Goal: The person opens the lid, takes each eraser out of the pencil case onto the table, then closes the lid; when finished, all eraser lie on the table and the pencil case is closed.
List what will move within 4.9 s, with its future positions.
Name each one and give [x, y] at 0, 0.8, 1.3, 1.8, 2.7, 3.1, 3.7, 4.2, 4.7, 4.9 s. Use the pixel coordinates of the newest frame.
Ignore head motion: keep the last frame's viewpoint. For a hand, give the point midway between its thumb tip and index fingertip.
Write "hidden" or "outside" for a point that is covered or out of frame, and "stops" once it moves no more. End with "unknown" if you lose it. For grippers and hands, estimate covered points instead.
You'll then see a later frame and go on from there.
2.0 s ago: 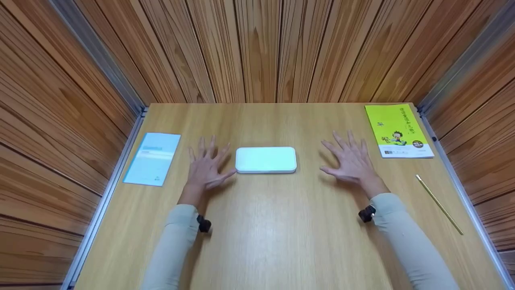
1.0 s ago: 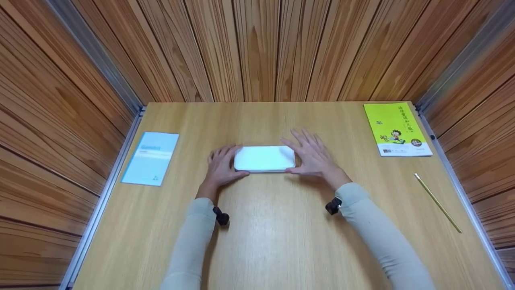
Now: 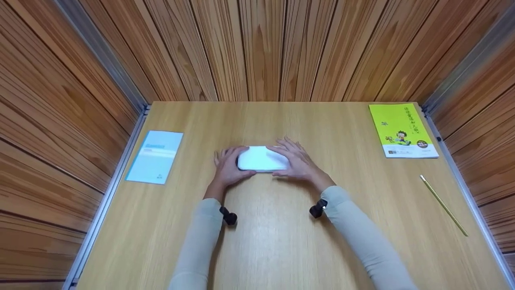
right hand: [273, 162] [276, 165] [281, 165] [283, 165] [283, 165] [283, 165] [282, 165] [283, 163] stops

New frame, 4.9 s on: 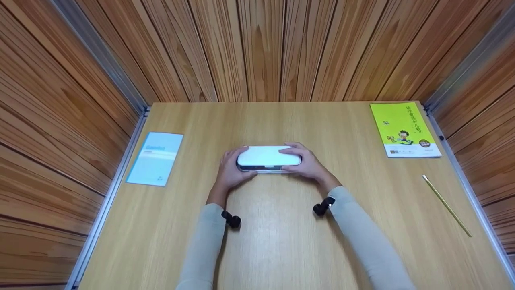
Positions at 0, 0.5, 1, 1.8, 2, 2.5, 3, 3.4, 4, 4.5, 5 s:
right hand: [284, 160] [286, 152] [288, 144] [289, 139] [289, 138] [302, 141] [308, 150] [303, 153] [292, 155] stops

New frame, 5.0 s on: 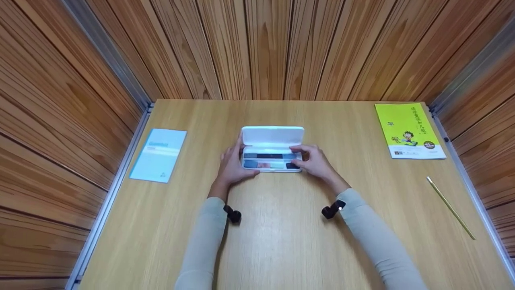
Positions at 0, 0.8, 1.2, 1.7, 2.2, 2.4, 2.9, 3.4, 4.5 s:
blue eraser: [289, 156] [289, 156] [290, 156] [292, 157] [295, 155] [295, 153] [295, 151] [297, 147] [341, 143]
right hand: [295, 156] [290, 155] [288, 156] [290, 159] [294, 156] [296, 154] [297, 152] [301, 146] [345, 143]

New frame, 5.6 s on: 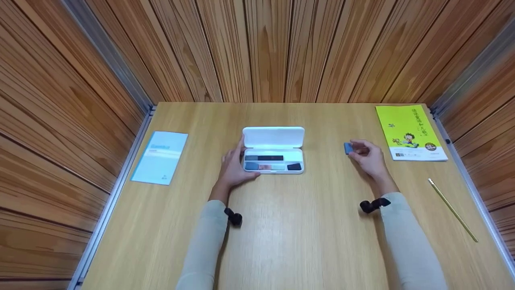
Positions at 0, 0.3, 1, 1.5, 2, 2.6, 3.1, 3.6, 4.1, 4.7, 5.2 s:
right hand: [354, 147] [354, 147] [337, 154] [312, 160] [294, 158] [282, 156] [278, 157] [277, 158] [281, 157] [281, 155] [283, 152]

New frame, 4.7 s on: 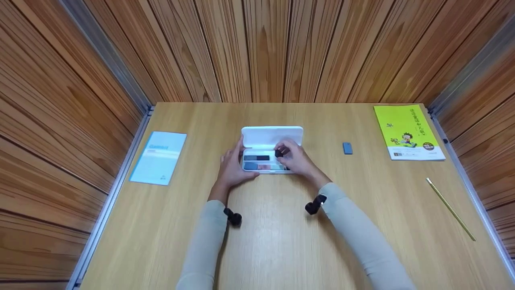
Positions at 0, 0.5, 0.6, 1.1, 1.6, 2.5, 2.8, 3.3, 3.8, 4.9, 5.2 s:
black eraser: [279, 153] [281, 151] [284, 150] [300, 148] [325, 147] [360, 146] [359, 146] stops
right hand: [280, 155] [282, 152] [283, 151] [299, 149] [325, 147] [361, 145] [360, 146] [361, 146] [361, 146] [333, 154] [321, 154]

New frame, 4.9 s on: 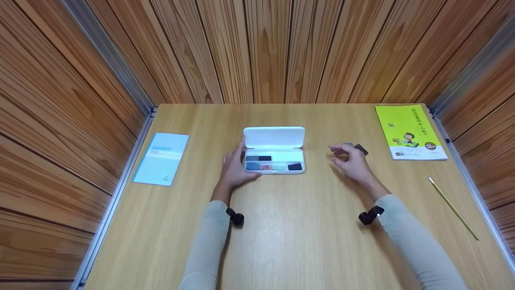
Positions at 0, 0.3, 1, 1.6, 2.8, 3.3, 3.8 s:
right hand: [335, 154] [322, 155] [291, 154] [275, 155] [265, 159] [269, 159] [271, 156]

